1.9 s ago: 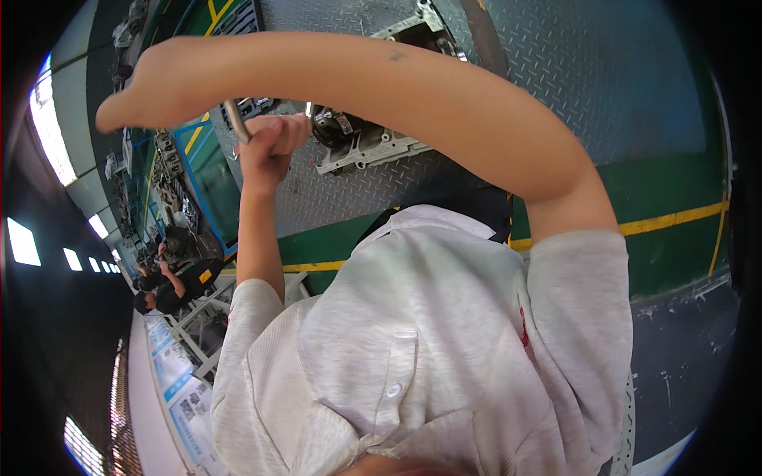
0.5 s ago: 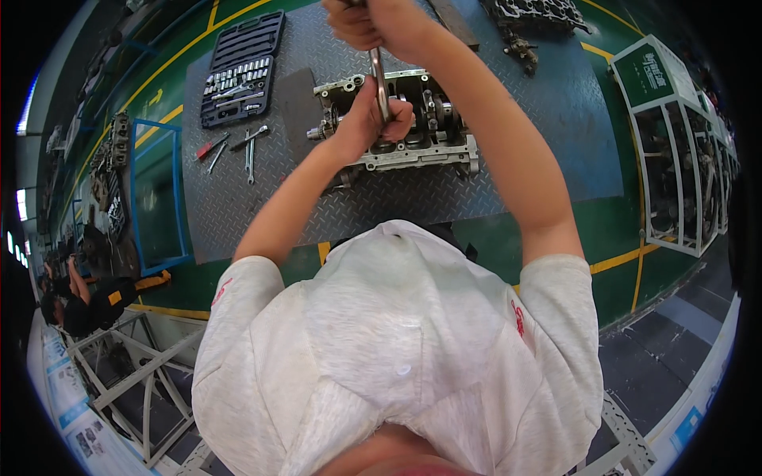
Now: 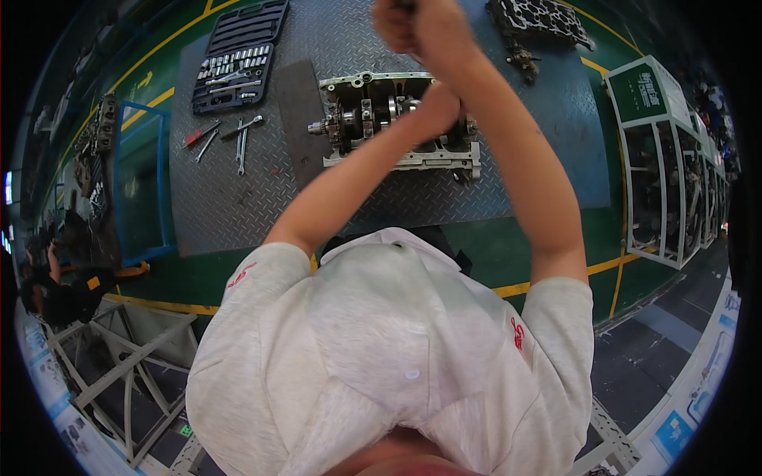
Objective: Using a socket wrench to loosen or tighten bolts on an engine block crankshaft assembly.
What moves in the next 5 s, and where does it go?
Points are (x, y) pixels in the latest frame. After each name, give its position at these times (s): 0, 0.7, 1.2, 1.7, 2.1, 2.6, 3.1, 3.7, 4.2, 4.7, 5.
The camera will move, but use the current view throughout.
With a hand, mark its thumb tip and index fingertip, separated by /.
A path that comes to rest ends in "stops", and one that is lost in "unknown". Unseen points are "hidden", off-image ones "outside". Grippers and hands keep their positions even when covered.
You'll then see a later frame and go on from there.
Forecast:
chrome crank-style speed socket wrench: (424, 102) (444, 95) (416, 64) (388, 36) (403, 100) (416, 55) (421, 130) (476, 122) (429, 97) (423, 61) (427, 110)
left hand: (478, 88)/(466, 98) (432, 74)/(439, 122) (431, 34)/(436, 46) (345, 25)/(368, 55) (447, 64)/(453, 70) (397, 27)/(426, 70) (423, 119)/(432, 155) (494, 129)/(484, 153) (498, 71)/(493, 102) (411, 44)/(428, 75) (501, 102)/(497, 131)
right hand: outside/(412, 17) (338, 23)/(334, 20) (396, 1)/(396, 35) outside/(461, 3) (438, 33)/(448, 75) (539, 38)/(521, 83) (509, 4)/(497, 54) (516, 11)/(507, 64) (522, 51)/(517, 92) (549, 44)/(537, 85) (520, 31)/(518, 73)

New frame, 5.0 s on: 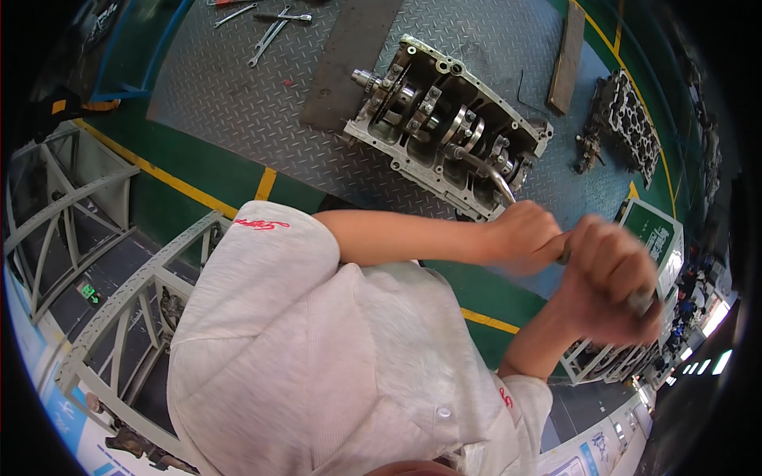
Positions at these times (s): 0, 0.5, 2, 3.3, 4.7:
chrome crank-style speed socket wrench: (510, 198) (589, 195) hidden (511, 151) (571, 146)
left hand: (570, 246)/(540, 248) (596, 152)/(569, 180) (526, 177)/(515, 174) (496, 105)/(475, 148) (568, 58)/(519, 95)
right hand: (658, 312)/(616, 298) (639, 343)/(596, 316) (634, 150)/(590, 183) (648, 151)/(614, 149) (707, 238)/(660, 243)

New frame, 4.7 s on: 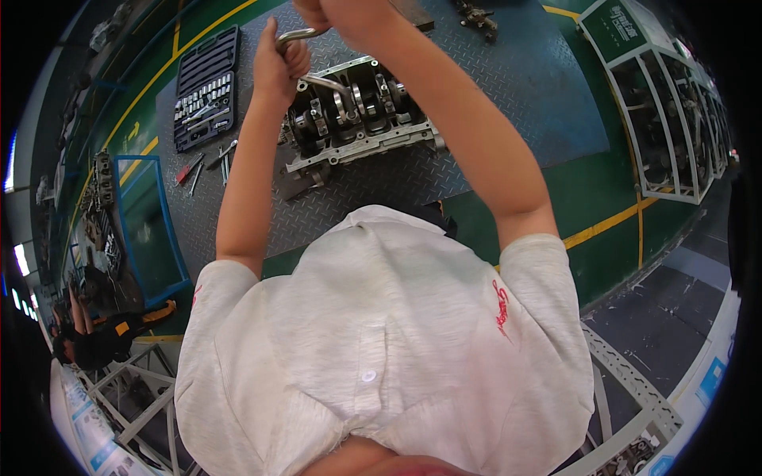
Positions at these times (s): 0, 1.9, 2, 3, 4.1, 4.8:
chrome crank-style speed socket wrench: (283, 43) hidden hidden (323, 11) outside (348, 9)
left hand: (272, 20)/(282, 58) (331, 73)/(331, 64) (337, 71)/(328, 60) (303, 10)/(319, 40) outside (364, 9)/(360, 6)
right hand: outside (197, 100)/(201, 120) (202, 84)/(206, 100) outside outside outside

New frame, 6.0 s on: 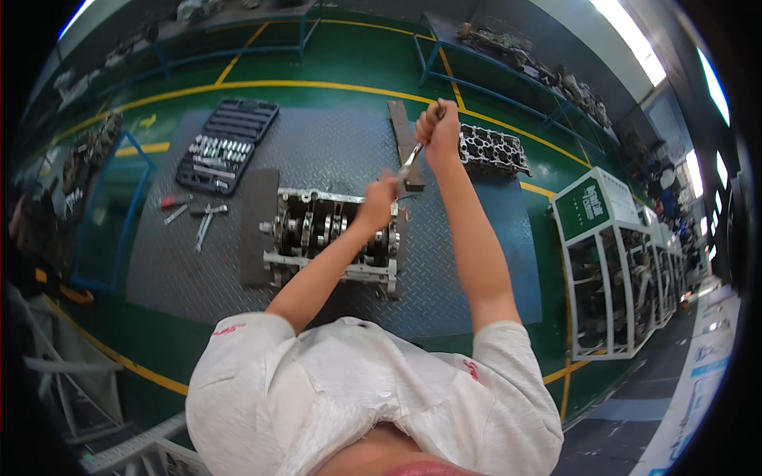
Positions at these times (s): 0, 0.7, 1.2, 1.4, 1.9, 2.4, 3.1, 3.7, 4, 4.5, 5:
chrome crank-style speed socket wrench: (402, 174) (389, 182) (379, 189) (375, 146) (357, 133) (362, 116) (370, 156) (371, 178) (372, 191) (373, 211) (378, 221)
left hand: (383, 168)/(390, 188) (375, 174)/(376, 186) (369, 188)/(375, 196) (354, 149)/(356, 154) (377, 151)/(380, 160) (383, 169)/(386, 175) (355, 146)/(372, 165) (356, 146)/(362, 167) (380, 162)/(379, 192) (359, 194)/(367, 226) (366, 202)/(363, 234)
right hand: (428, 100)/(427, 122) (372, 110)/(375, 137) (399, 114)/(397, 140) (373, 131)/(376, 155) (374, 119)/(372, 142) (369, 107)/(369, 135) (419, 126)/(418, 154) (367, 140)/(365, 166) (338, 125)/(343, 152) (380, 121)/(379, 148) (402, 123)/(395, 152)

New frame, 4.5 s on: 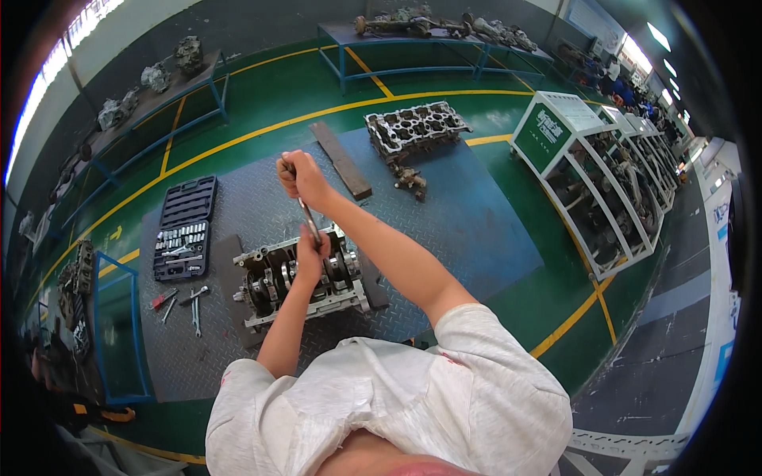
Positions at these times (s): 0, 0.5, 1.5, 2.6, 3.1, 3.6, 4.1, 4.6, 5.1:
chrome crank-style speed socket wrench: (316, 234) (316, 243) (287, 211) (303, 209) (291, 231) (303, 220) (315, 209) (306, 204) (308, 205)
left hand: (302, 223)/(321, 249) (304, 229)/(316, 258) (292, 201)/(289, 200) (300, 196)/(314, 194) (270, 238)/(305, 239) (281, 200)/(292, 202) (307, 202)/(322, 204) (297, 207)/(322, 210) (307, 211)/(323, 215)
right hand: (286, 154)/(296, 178) (295, 151)/(301, 179) (283, 180)/(293, 201) (231, 184)/(256, 192) (277, 165)/(299, 172) (263, 220)/(289, 221) (228, 194)/(254, 196) (240, 161)/(261, 163) (246, 153)/(269, 160)

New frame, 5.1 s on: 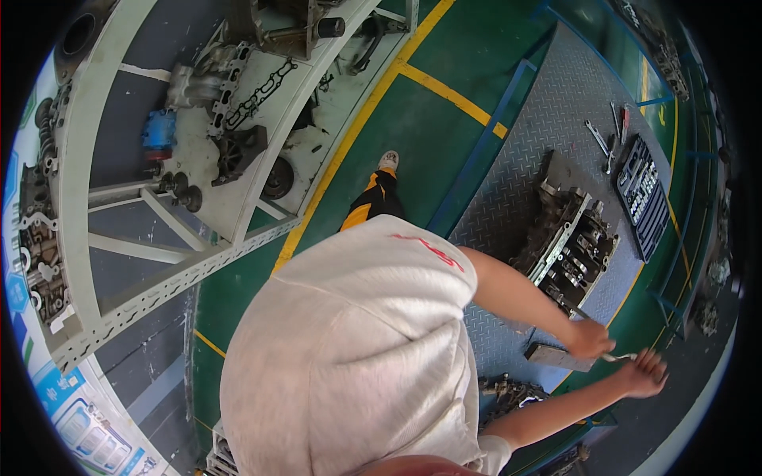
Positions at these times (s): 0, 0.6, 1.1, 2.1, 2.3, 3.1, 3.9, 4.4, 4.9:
chrome crank-style speed socket wrench: (608, 357) (616, 328) (625, 345) (609, 332) (610, 334) (618, 344) (610, 380) (602, 389) (604, 388)
left hand: (605, 349)/(589, 351) (617, 316)/(603, 314) (599, 357)/(595, 354) (609, 326)/(587, 328) (605, 328)/(593, 320) (623, 337)/(602, 340) (613, 370)/(602, 347) (602, 383)/(596, 371) (604, 368)/(595, 362)
right hand: (668, 368)/(652, 375) (628, 401)/(611, 396) (656, 345)/(637, 341) (621, 407)/(612, 399) (657, 344)/(650, 339) (637, 376)/(620, 370) (617, 432)/(601, 429) (613, 429)/(605, 419) (615, 414)/(607, 398)

